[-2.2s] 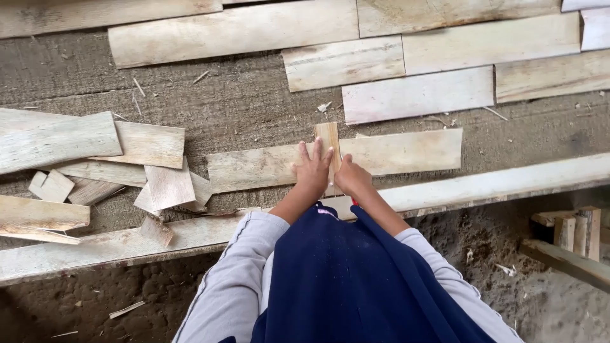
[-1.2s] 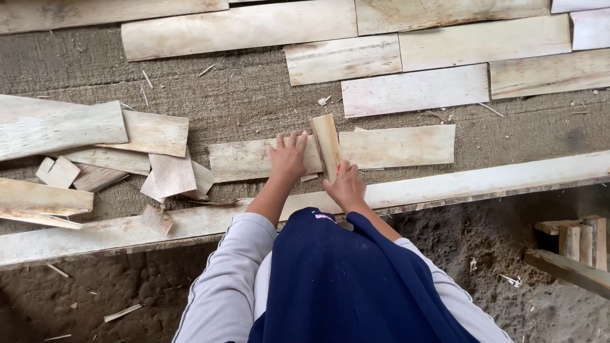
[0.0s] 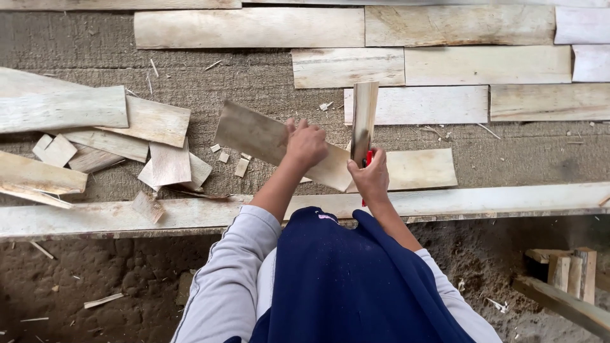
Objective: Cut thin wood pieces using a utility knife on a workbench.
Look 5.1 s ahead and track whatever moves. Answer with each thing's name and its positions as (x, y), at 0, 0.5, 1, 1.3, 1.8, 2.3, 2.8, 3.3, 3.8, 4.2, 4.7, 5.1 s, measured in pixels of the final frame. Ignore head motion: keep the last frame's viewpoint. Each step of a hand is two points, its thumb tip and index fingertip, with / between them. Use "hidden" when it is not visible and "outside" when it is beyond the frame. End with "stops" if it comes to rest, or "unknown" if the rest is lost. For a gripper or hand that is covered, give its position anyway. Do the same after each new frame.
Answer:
red utility knife: (368, 162) (364, 162) (360, 171) (356, 170) (338, 172) (349, 163) (320, 169) (328, 173) (324, 173) (334, 172) (343, 168) (337, 168)
narrow wooden guide block: (363, 122) (348, 133) (357, 118) (348, 119) (326, 124) (343, 125) (311, 142) stops
veneer strip with dark speckled stain: (284, 146) (258, 156) (278, 142) (293, 135) (279, 129) (263, 151) stops
left hand: (324, 143)/(324, 141) (293, 139)/(291, 135) (307, 150)/(310, 150) (302, 150)/(282, 137) (270, 145)/(267, 135) (263, 130)/(265, 132) (308, 156)/(308, 137) (297, 174)/(308, 141) (304, 176)/(309, 141) stops
right hand: (349, 163)/(372, 150) (348, 169)/(365, 156) (344, 155)/(359, 148) (338, 156)/(353, 147) (318, 163)/(329, 154) (327, 160)/(345, 154) (304, 174)/(325, 168) (321, 180)/(329, 163) (319, 179)/(323, 160) (327, 177)/(333, 159) (334, 172)/(344, 161) (327, 172)/(337, 165)

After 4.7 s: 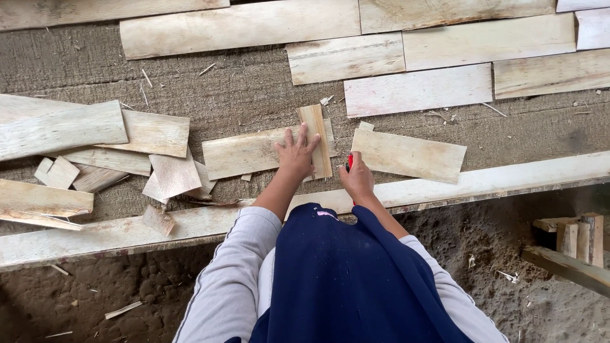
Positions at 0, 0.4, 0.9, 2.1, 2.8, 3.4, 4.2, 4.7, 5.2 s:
red utility knife: (350, 163) (343, 164) (340, 162) (336, 159) (337, 179) (336, 154) (338, 165) (336, 174) (336, 175)
right hand: (341, 168)/(350, 155) (334, 169)/(343, 161) (333, 170)/(340, 161) (320, 140)/(331, 137) (326, 173)/(335, 170) (322, 138)/(332, 138) (324, 152)/(335, 147) (326, 173)/(336, 171) (327, 173)/(335, 171)

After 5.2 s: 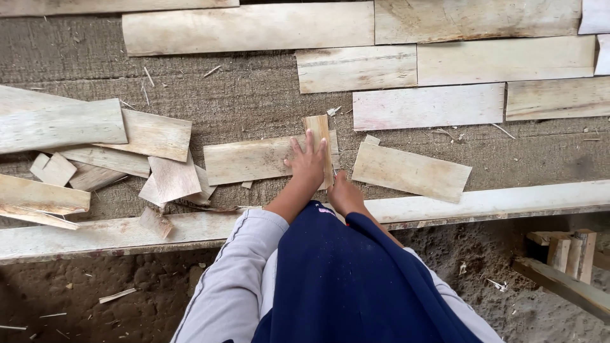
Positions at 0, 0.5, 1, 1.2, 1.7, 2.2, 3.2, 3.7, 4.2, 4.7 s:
red utility knife: (338, 189) (338, 197) (340, 164) (338, 161) (342, 183) (342, 199) (341, 179) (352, 177) (357, 173) (358, 182)
veneer strip with dark speckled stain: (270, 158) (270, 158) (270, 158) (270, 158) (270, 158) (270, 158) (270, 158) (265, 159) (262, 151) (259, 139)
left hand: (321, 176)/(322, 143) (319, 176)/(322, 143) (322, 176)/(323, 142) (322, 176)/(323, 142) (324, 176)/(323, 141) (319, 176)/(323, 141) (319, 175)/(324, 140) (295, 166)/(295, 157) (281, 167)/(279, 170) (269, 160)/(270, 162)
right hand: (329, 186)/(337, 184) (328, 195)/(335, 193) (329, 153)/(339, 150) (325, 147)/(335, 145) (328, 172)/(338, 167) (334, 200)/(341, 200) (331, 179)/(341, 176) (311, 187)/(320, 162) (323, 183)/(329, 158) (352, 181)/(359, 166)

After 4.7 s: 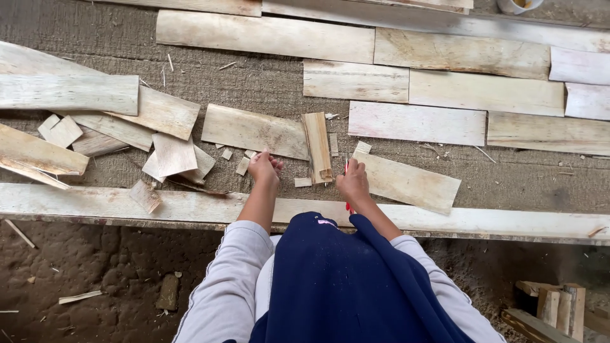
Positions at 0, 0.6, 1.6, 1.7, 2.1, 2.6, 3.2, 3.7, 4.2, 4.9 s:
red utility knife: (347, 181) (307, 150) (298, 100) (302, 99) (304, 98) (303, 93) (304, 97) (306, 92) stops
narrow wooden guide block: (318, 148) (314, 139) (305, 141) stops
veneer strip with dark speckled stain: (259, 131) (256, 130) (238, 93) (237, 86) (241, 74) (241, 69) (241, 71) (241, 71) (243, 71) (239, 67)
left hand: (266, 152)/(266, 155) (264, 147)/(261, 146) (245, 115)/(249, 117) (244, 107)/(246, 109) (248, 90)/(250, 95) (248, 86)/(250, 92) (248, 85)/(253, 93) (248, 87)/(253, 93) (250, 85)/(255, 92) (232, 76)/(217, 59)
right hand: (341, 179)/(349, 166) (303, 156)/(307, 140) (288, 106)/(296, 97) (293, 105)/(302, 94) (293, 100)/(301, 93) (292, 96)/(303, 86) (293, 99)/(306, 91) (298, 93)/(310, 80) (300, 95)/(313, 82) (297, 91)/(310, 77)

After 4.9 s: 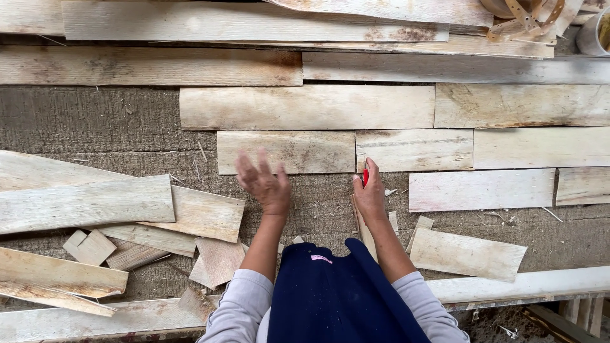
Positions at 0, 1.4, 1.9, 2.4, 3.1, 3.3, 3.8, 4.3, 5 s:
red utility knife: (366, 175) (361, 173) (343, 173) (344, 173) (331, 173) (296, 174) (263, 182) (306, 184) (427, 239)
left hand: (278, 162)/(261, 148) (320, 173)/(309, 149) (324, 174)/(309, 146) (323, 175)/(309, 147) (264, 174)/(258, 157) (237, 170)/(222, 156) (230, 166)/(223, 158) (252, 172)/(240, 160) (397, 249)/(409, 227)
right hand: (355, 176)/(368, 157) (353, 174)/(362, 156) (336, 178)/(342, 156) (338, 179)/(343, 158) (322, 180)/(328, 158) (290, 184)/(292, 159) (259, 186)/(257, 162) (301, 194)/(303, 178) (428, 253)/(431, 241)

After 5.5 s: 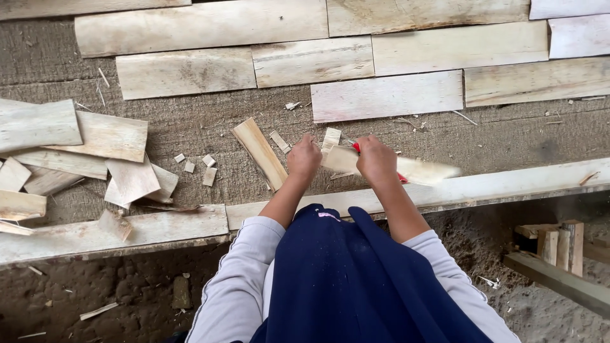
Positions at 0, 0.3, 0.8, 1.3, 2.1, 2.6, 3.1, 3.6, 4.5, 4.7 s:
red utility knife: (372, 157) (367, 134) (295, 124) (233, 137) (219, 148) (276, 128) (275, 123) (272, 123) (278, 123) (278, 122)
narrow wooden guide block: (261, 154) (261, 154) (241, 157) (224, 167) (229, 167) stops
pale cream veneer strip: (391, 166) (373, 145) (289, 114) (224, 107) (219, 114) (177, 94) (217, 90) (242, 110) (247, 110) (250, 110)
small pale veneer scrap: (332, 138) (332, 138) (270, 139) (181, 161) (89, 128) (89, 128) (89, 128) hidden hidden hidden
left hand: (313, 144)/(313, 144) (334, 163)/(340, 149) (279, 165)/(278, 154) (242, 150)/(249, 152) (240, 128)/(227, 132) (194, 111)/(212, 114) (217, 110)/(226, 118) (243, 129)/(250, 132) (245, 127)/(255, 134) (248, 134)/(253, 139)
right hand: (364, 154)/(361, 153) (361, 138)/(363, 131) (290, 118)/(286, 113) (218, 130)/(207, 126) (225, 123)/(215, 117) (273, 133)/(264, 112) (273, 121)/(271, 114) (272, 124)/(270, 115) (278, 124)/(275, 115) (278, 125)/(275, 114)

